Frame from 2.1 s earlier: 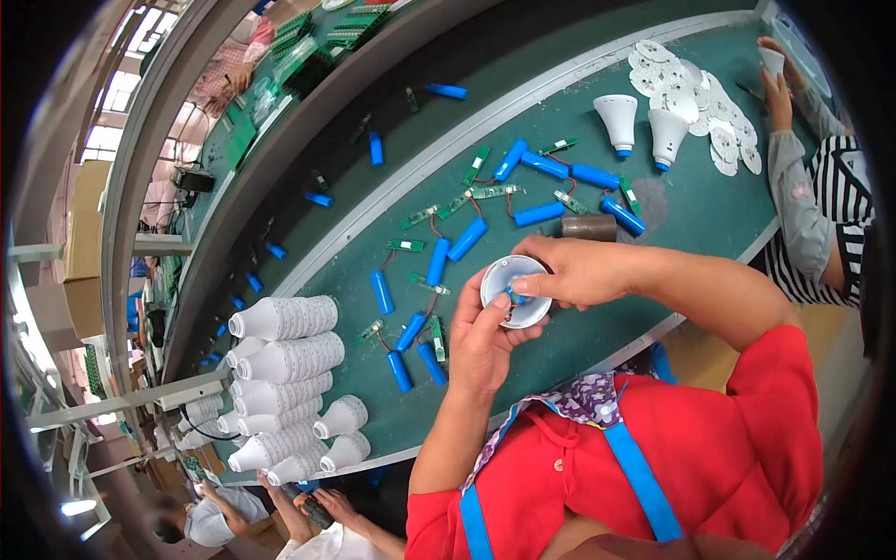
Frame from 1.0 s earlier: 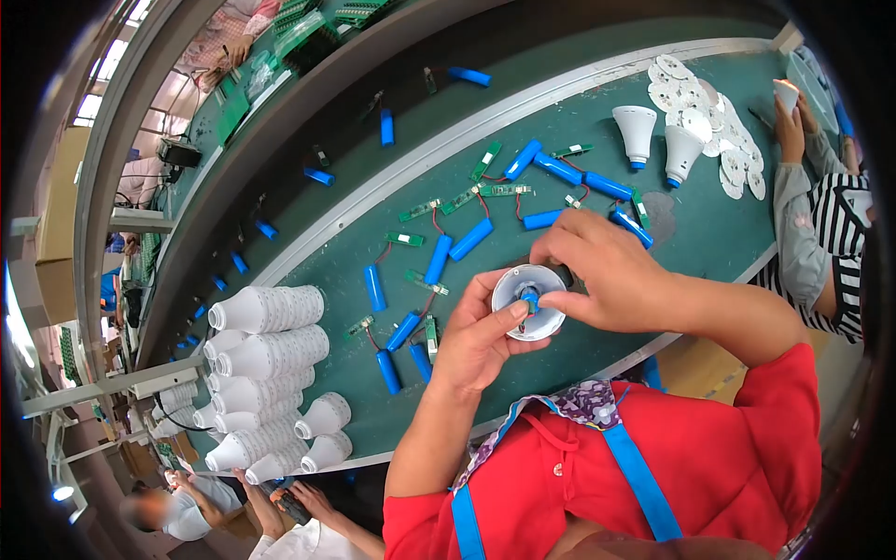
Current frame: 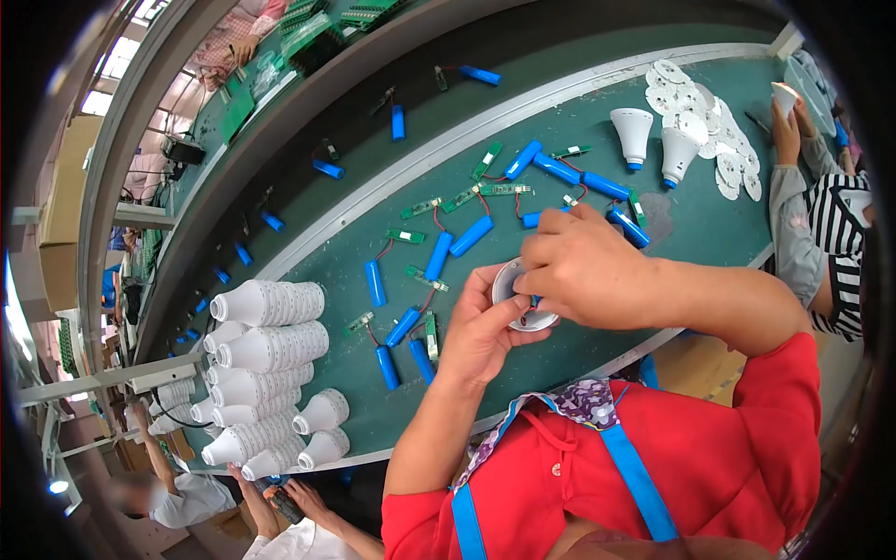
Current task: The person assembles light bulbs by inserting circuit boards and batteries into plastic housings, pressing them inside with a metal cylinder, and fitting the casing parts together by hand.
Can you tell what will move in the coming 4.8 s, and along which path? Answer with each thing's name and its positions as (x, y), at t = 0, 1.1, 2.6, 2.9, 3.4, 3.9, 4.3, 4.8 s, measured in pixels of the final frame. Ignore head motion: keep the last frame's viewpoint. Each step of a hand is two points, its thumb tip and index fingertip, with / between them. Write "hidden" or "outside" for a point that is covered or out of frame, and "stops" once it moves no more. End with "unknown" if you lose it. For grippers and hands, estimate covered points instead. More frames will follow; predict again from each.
white bulb housing with blue battery: (525, 295) (529, 293) (529, 290) (529, 292) (529, 295) (517, 276) (673, 209) (739, 204)
metal cylinder: (597, 237) (597, 237) (580, 317) (561, 299) (615, 261) (610, 281) stops
left hand: (523, 294)/(516, 271) (524, 292)/(514, 270) (547, 315)/(520, 271) (547, 319)/(519, 271) (540, 314)/(512, 276) (490, 279)/(461, 234) (671, 224)/(641, 195) (659, 164)/(632, 136)
right hand: (552, 306)/(530, 285) (535, 287)/(524, 284) (579, 357)/(589, 332) (571, 339)/(584, 295) (630, 301)/(647, 242) (625, 296)/(632, 265) (652, 293)/(667, 258) (682, 232)/(685, 209)

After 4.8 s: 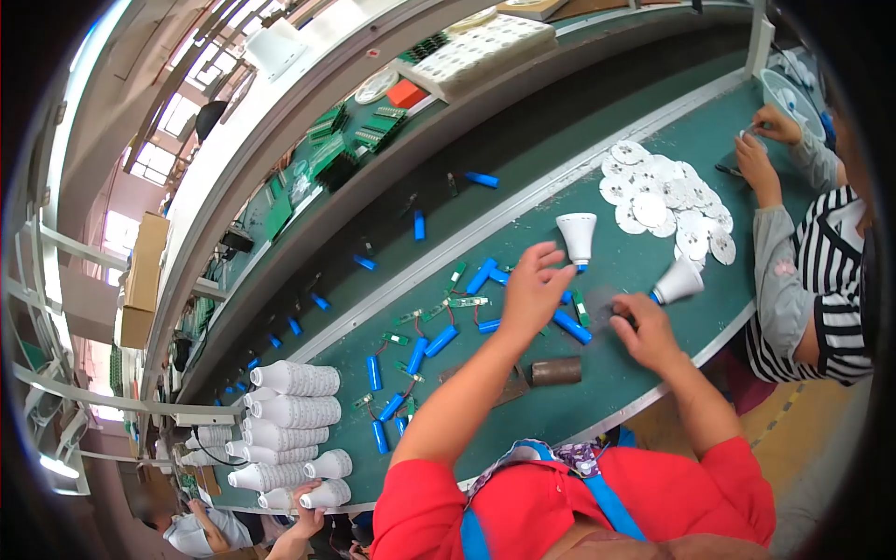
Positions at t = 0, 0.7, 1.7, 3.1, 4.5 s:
white bulb housing with blue battery: (678, 283) hidden hidden (632, 329) (632, 329)
white plastic bulb housing: hidden hidden (316, 464) (408, 472) (424, 464)
blue battery with circuit board: (482, 179) (484, 174) (516, 166) (481, 468) (493, 461)
short stack of white bulb housings: (330, 465) (330, 465) (333, 458) (362, 449) (362, 449)
left hand: (573, 270)/(554, 247) (400, 401)/(386, 387) (322, 460)/(297, 465) (405, 486)/(380, 458) (407, 472)/(404, 448)
right hand: (615, 324)/(618, 302) (476, 183)/(461, 178) (501, 140)/(494, 145) (424, 481)/(418, 472) (436, 462)/(434, 464)

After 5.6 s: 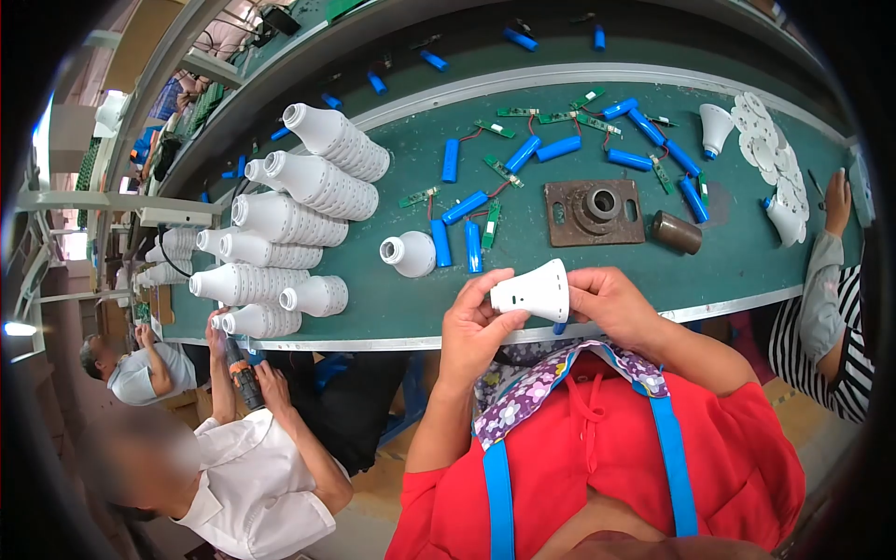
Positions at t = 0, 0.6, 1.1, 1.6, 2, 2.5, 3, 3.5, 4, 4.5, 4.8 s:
white plastic bulb housing: (535, 291) (541, 294) (537, 293) (539, 296) (536, 295) (539, 281) (519, 277) (513, 277) (529, 298) (535, 299) (517, 307)
blue battery with circuit board: (560, 328) (564, 326) hidden hidden hidden hidden (574, 287) (588, 270) (573, 320) (559, 299) (540, 297)
left hand: (525, 315)/(511, 274) (528, 318)/(514, 277) (526, 317)/(513, 277) (528, 320)/(515, 279) (525, 320)/(513, 277) (512, 309)/(514, 293) (481, 297)/(492, 282) (475, 302)/(479, 280) (498, 312)/(508, 296) (493, 303)/(507, 276) (481, 303)/(498, 278)
right hand: (559, 290)/(543, 298) (559, 288)/(544, 295) (560, 288)/(546, 298) (560, 291)/(545, 303) (565, 299)/(543, 298) (557, 303)/(545, 286) (584, 294)/(581, 261) (594, 291)/(587, 270) (581, 335)/(567, 311) (585, 320)/(578, 300) (577, 330)/(564, 306)

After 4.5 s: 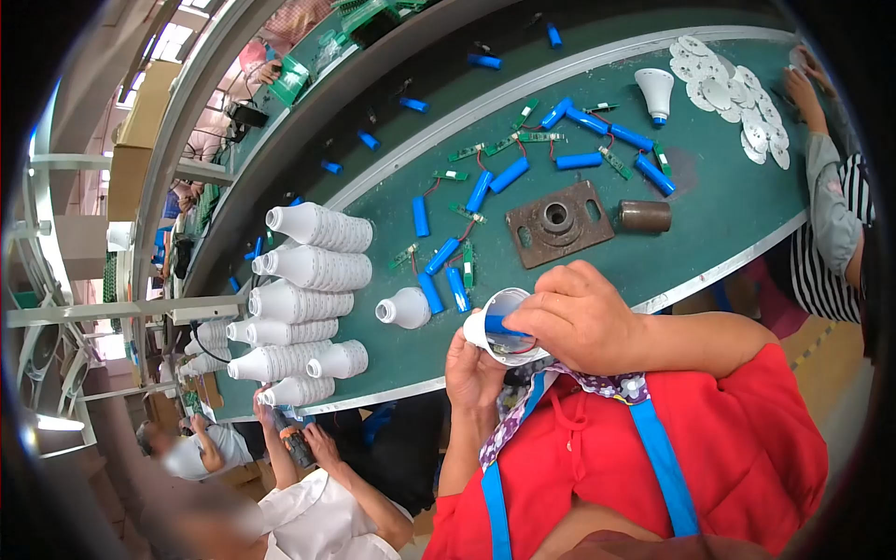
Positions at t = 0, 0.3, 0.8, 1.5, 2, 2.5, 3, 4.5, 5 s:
white plastic bulb housing: (505, 326) (493, 336) (509, 330) (563, 208) (554, 214) (552, 206) (551, 200) stops
blue battery with circuit board: (505, 326) (489, 328) (511, 310) hidden hidden (552, 204) stops
left hand: (466, 339)/(477, 311) (458, 341)/(471, 315) (482, 327)/(488, 299) (533, 217)/(532, 194) (554, 210)/(549, 186) (543, 198)/(550, 186) (543, 194)/(549, 186) (548, 200)/(548, 183) (570, 231)/(535, 178)
right hand: (538, 337)/(520, 323) (533, 348)/(511, 331) (542, 337)/(521, 320) (583, 211)/(564, 195) (571, 215)/(562, 208) (566, 152)/(529, 126) (561, 174)/(552, 157) (544, 185)/(537, 193) (643, 229)/(633, 186)

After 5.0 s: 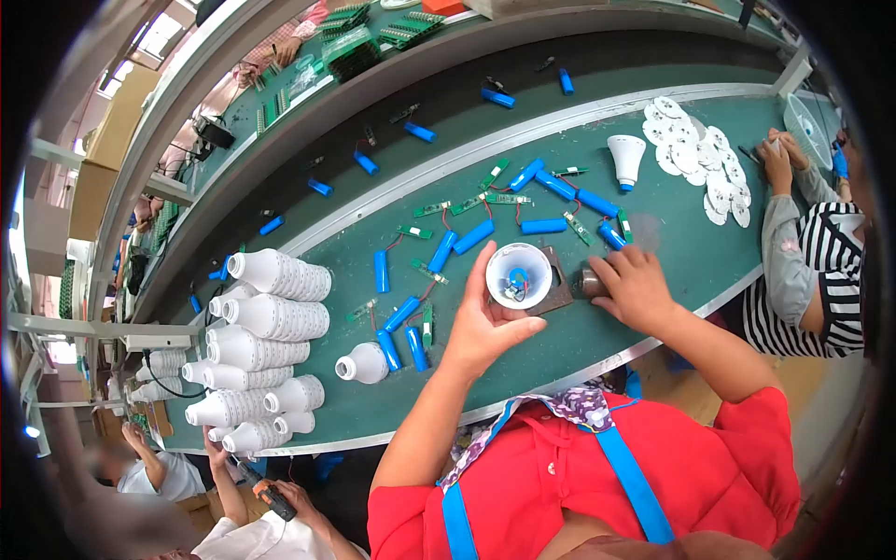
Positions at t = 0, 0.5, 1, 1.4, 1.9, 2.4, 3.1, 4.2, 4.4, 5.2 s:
metal cylinder: (603, 281) (552, 269) (550, 262) (600, 244) (596, 291) stops
white plastic bulb housing: (518, 276) (518, 276) (517, 279) (518, 279) (517, 276) (503, 238) (700, 180) (683, 186) stops
blue battery with circuit board: (518, 279) (521, 269) (530, 264) (527, 264) (505, 272) (509, 266) hidden (669, 220) (669, 220) hidden
blue battery with circuit board: (566, 81) (566, 81) (566, 81) (566, 81) (566, 81) (566, 81) (566, 81) (603, 64) (590, 21) (537, 414)
left hand: (537, 310)/(505, 253) (528, 298)/(512, 265) (530, 297)/(512, 266) (531, 297)/(513, 265) (526, 297)/(511, 272) (510, 253)/(515, 238) (658, 237)/(647, 222) (561, 258)/(549, 218) (559, 293)/(549, 254) (360, 367)/(336, 353)
right hand: (602, 296)/(597, 257) (551, 297)/(535, 247) (539, 298)/(513, 256) (587, 270)/(583, 217) (595, 309)/(596, 275) (607, 299)/(622, 251) (686, 205)/(704, 181) (586, 52)/(585, 49) (588, 47)/(574, 39) (518, 382)/(510, 375)

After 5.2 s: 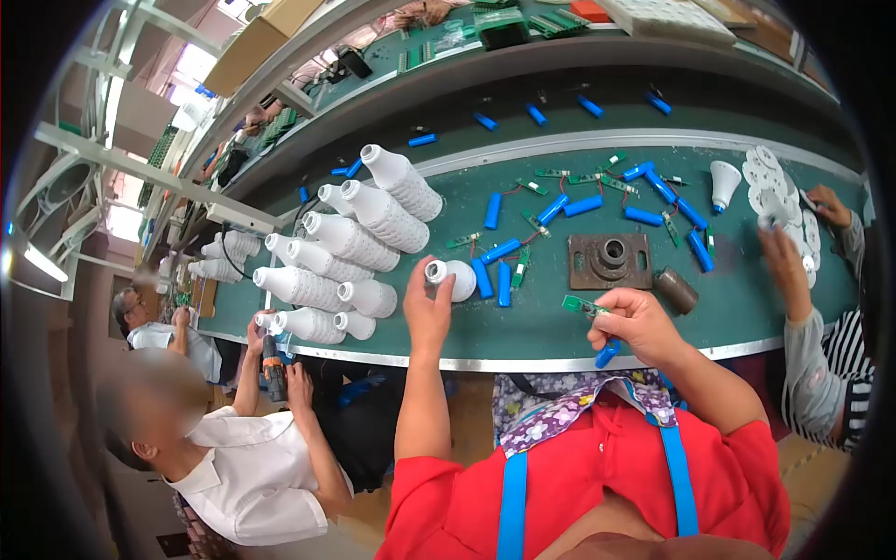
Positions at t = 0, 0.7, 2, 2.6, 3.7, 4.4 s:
blue battery with circuit board: (608, 351) (517, 345) (572, 344) (590, 331) (637, 325) (627, 328)
short stack of white bulb housings: (456, 281) (465, 312) (480, 283) stops
white plastic bulb housing: (448, 277) (449, 309) (433, 301) (468, 312) (592, 286) (584, 291)
left hand: (452, 277)/(433, 260) (441, 304)/(433, 299) (409, 293)/(414, 298) (426, 321)/(451, 298) (582, 306)/(565, 268) (574, 312)/(559, 276)
right hand: (598, 320)/(591, 314) (490, 299)/(484, 302) (546, 294)/(538, 301) (580, 278)/(564, 278) (610, 284)/(597, 296) (598, 284)/(585, 297)

